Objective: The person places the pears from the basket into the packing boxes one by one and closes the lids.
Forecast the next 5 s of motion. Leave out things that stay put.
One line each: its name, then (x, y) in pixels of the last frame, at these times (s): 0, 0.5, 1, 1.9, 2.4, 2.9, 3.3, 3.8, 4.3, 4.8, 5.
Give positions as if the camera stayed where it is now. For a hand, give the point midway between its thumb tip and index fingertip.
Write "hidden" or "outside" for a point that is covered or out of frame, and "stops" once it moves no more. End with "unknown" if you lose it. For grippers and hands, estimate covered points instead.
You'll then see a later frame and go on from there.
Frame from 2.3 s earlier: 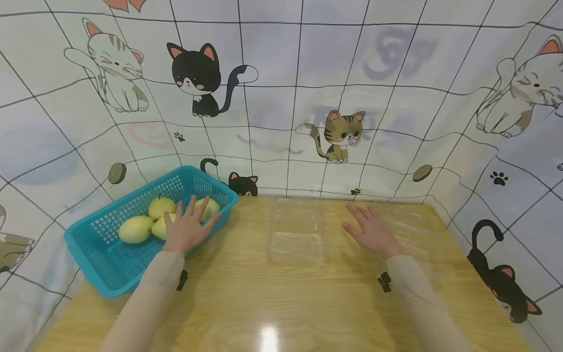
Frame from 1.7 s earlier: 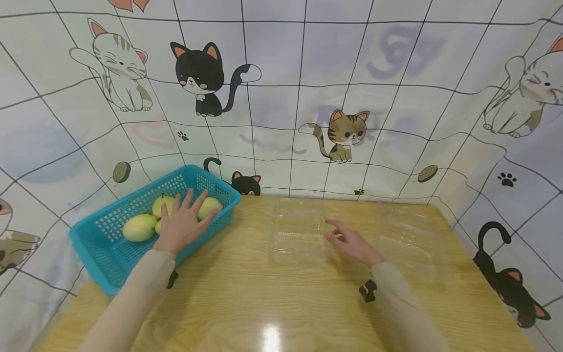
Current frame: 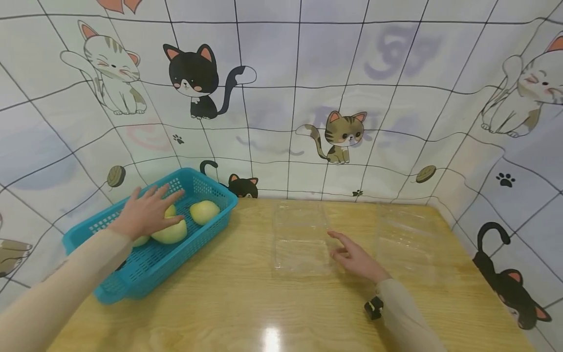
left hand: (186, 205) (190, 196) (195, 184) (204, 198) (208, 198) (199, 190) (202, 196) (212, 201) (213, 207) (208, 202) (207, 201)

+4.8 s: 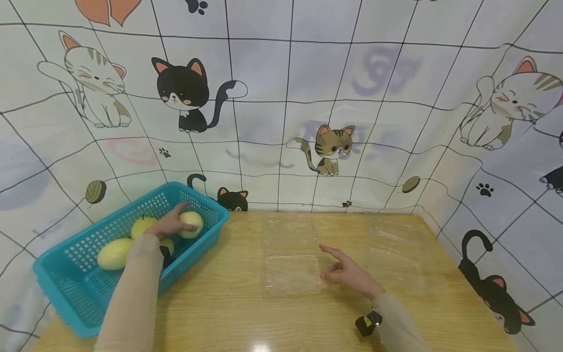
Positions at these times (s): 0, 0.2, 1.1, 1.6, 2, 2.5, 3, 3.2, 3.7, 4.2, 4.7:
yellow pear: (191, 225) (191, 223) (187, 209) (193, 201) (206, 199) (220, 202) (230, 205) (235, 207) (241, 214) (250, 221) (257, 231)
left hand: (196, 216) (195, 215) (193, 204) (200, 195) (212, 194) (227, 197) (238, 201) (242, 204) (250, 210) (258, 218) (266, 228)

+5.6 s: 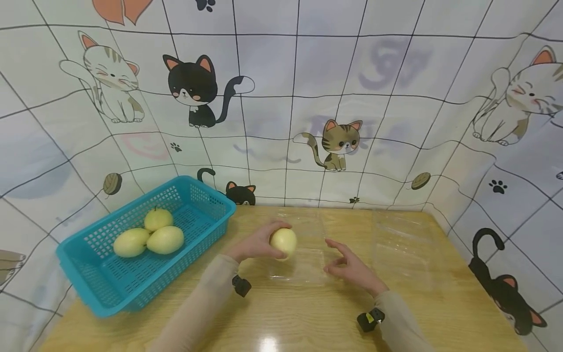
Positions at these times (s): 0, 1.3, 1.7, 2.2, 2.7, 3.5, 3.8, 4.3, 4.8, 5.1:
yellow pear: (283, 243) (309, 259) (314, 260) (317, 259) (316, 262) (308, 262) (308, 262) (313, 261) stops
left hand: (293, 242) (317, 258) (322, 262) (326, 262) (328, 262) (321, 258) (317, 257) (320, 260) stops

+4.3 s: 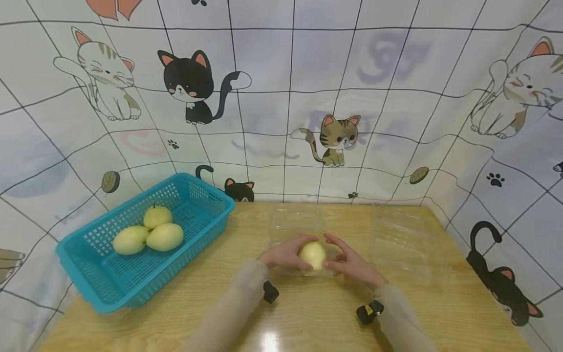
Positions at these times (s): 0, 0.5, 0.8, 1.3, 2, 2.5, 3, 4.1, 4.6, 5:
left hand: (319, 255) (321, 254) (321, 254) (315, 248) (297, 240) (286, 232) (271, 230) (241, 218) (227, 214) (213, 209)

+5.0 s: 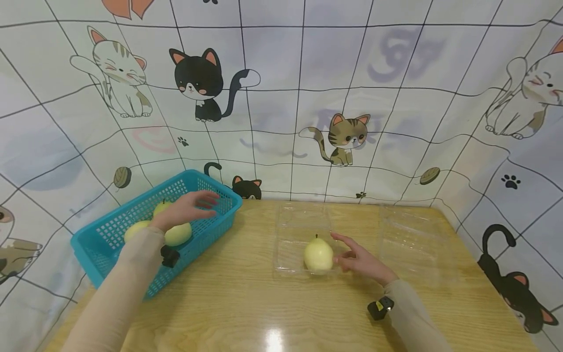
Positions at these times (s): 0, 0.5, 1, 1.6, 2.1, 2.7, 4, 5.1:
left hand: (221, 206) (207, 204) (194, 203) (180, 210) (171, 218) (170, 229) (183, 229) (186, 228)

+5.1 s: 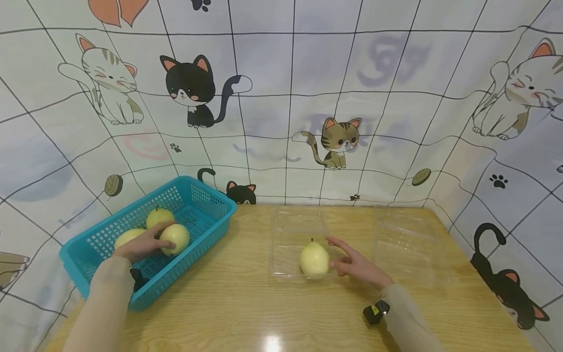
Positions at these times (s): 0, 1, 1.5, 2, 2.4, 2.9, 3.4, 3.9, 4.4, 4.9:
yellow pear: (174, 239) (169, 229) (162, 221) (165, 217) (172, 213) (180, 213) (192, 215) (201, 214) (208, 214) (217, 213)
left hand: (180, 234) (174, 223) (167, 214) (170, 210) (177, 206) (185, 207) (196, 209) (206, 209) (214, 208) (222, 208)

